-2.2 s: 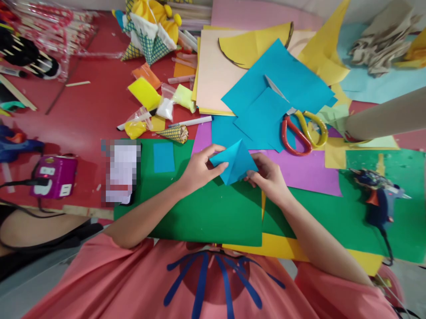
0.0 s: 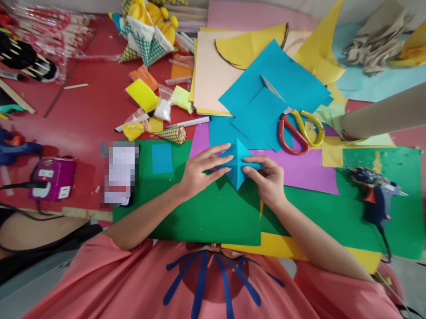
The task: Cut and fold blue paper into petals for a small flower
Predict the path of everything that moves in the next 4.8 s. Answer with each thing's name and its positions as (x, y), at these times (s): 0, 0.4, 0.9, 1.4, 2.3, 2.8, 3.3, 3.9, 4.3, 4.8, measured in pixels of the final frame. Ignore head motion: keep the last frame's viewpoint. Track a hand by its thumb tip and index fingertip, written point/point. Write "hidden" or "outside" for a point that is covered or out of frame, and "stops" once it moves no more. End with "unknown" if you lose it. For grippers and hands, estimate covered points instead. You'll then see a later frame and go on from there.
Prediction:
folded blue paper square: (238, 164) (235, 164) (234, 168) (236, 165) (237, 165) (234, 168) (233, 169) (234, 172) (232, 174) (230, 181)
left hand: (229, 170)/(235, 158) (226, 167)/(232, 162) (228, 170)/(235, 164) (226, 166)/(227, 164) (228, 168)/(230, 161) (232, 172)/(230, 171) stops
right hand: (242, 168)/(243, 160) (244, 169)/(242, 159) (243, 171)/(239, 167) (248, 167)/(244, 163) (249, 166)/(245, 163) (240, 173)/(235, 170) (238, 173)/(235, 171) (238, 174)/(234, 173) stops

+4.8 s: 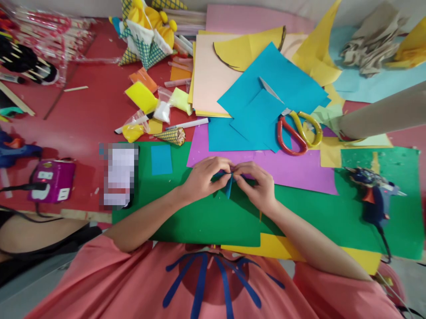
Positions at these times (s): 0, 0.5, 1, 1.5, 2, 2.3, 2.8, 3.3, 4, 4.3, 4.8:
folded blue paper square: (229, 182) (225, 168) (226, 170) (229, 170) (230, 171) (231, 170) (229, 172) (229, 170) (231, 177) stops
left hand: (231, 175)/(231, 173) (223, 159)/(225, 157) (224, 162)/(222, 163) (230, 173)/(234, 166) (229, 172)/(234, 169) (229, 172)/(234, 169) (230, 171)/(234, 169) (225, 166)/(226, 167) (230, 172)/(232, 171) (230, 172)/(231, 165) (229, 171)/(232, 170)
right hand: (235, 176)/(234, 177) (231, 182)/(235, 159) (238, 174)/(235, 164) (237, 173)/(235, 168) (237, 173)/(237, 168) (238, 171)/(237, 169) (238, 171)/(237, 170) (240, 171)/(239, 171) (233, 176)/(233, 172) stops

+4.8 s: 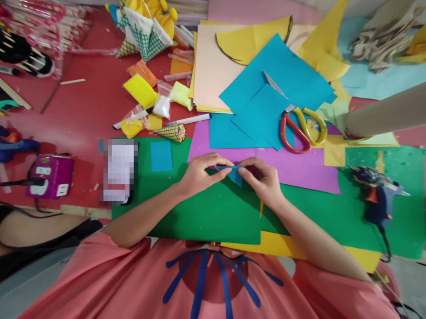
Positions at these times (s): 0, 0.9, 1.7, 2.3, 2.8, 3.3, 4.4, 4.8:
left hand: (230, 169)/(233, 167) (230, 170)/(230, 167) (230, 168)/(230, 170) (233, 169)/(226, 176) (231, 170)/(226, 175) (228, 165)/(227, 169) (231, 171)/(232, 171) (231, 171)/(233, 170)
right hand: (239, 170)/(237, 169) (237, 169)/(235, 166) (234, 172)/(239, 173) (235, 171)/(242, 176) (234, 173)/(242, 177) (239, 169)/(238, 170) (238, 171)/(238, 173) (236, 174)/(236, 175)

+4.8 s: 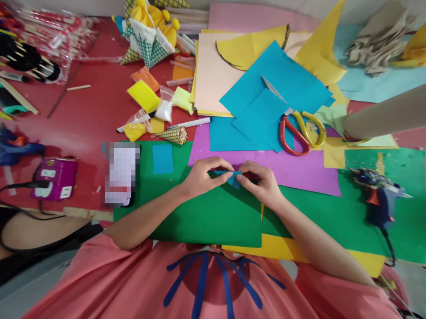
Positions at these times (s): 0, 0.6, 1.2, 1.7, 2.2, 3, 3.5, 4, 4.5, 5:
folded blue paper square: (234, 179) (232, 176) (234, 172) (231, 167) (235, 173) (230, 174) (232, 166) stops
left hand: (231, 172)/(233, 172) (229, 166)/(230, 165) (234, 172)/(230, 166) (231, 166)/(225, 172) (233, 171)/(232, 170) (231, 170)/(237, 167) (227, 162)/(225, 151) (233, 174)/(229, 177) (233, 171)/(227, 173) (232, 165)/(226, 172)
right hand: (236, 176)/(236, 177) (238, 172)/(238, 175) (240, 170)/(241, 175) (237, 173)/(239, 181) (238, 172)/(241, 177) (241, 170)/(242, 175) (246, 166)/(245, 169) (237, 173)/(240, 175) (236, 175)/(238, 176) (246, 165)/(248, 170)

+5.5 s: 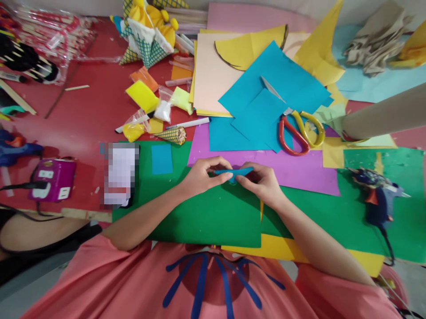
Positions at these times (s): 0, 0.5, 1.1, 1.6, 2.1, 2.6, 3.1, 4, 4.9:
left hand: (232, 174)/(230, 172) (234, 174)/(230, 174) (234, 171)/(231, 172) (233, 172)/(230, 173) (230, 176)/(237, 170) (230, 174)/(236, 170) (231, 169)/(229, 164) (230, 166)/(230, 167) (228, 175)/(237, 169)
right hand: (234, 178)/(238, 177) (236, 174)/(239, 177) (236, 172)/(237, 175) (237, 172)/(238, 173) (238, 172)/(240, 173) (242, 172)/(240, 172) (242, 170)/(244, 168) (243, 171)/(241, 164) (239, 172)/(240, 171)

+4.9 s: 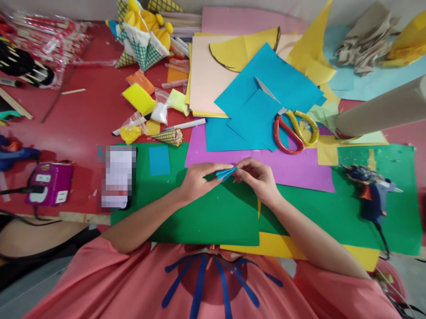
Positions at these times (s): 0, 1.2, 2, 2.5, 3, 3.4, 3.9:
folded blue paper square: (226, 174) (227, 179) (226, 174) (230, 179) (235, 170) (235, 170) (230, 171)
left hand: (225, 174)/(233, 169) (229, 171)/(227, 175) (228, 167)/(223, 173) (230, 173)/(222, 178) (230, 172)/(224, 177) (231, 177)/(224, 181) (232, 172)/(221, 179)

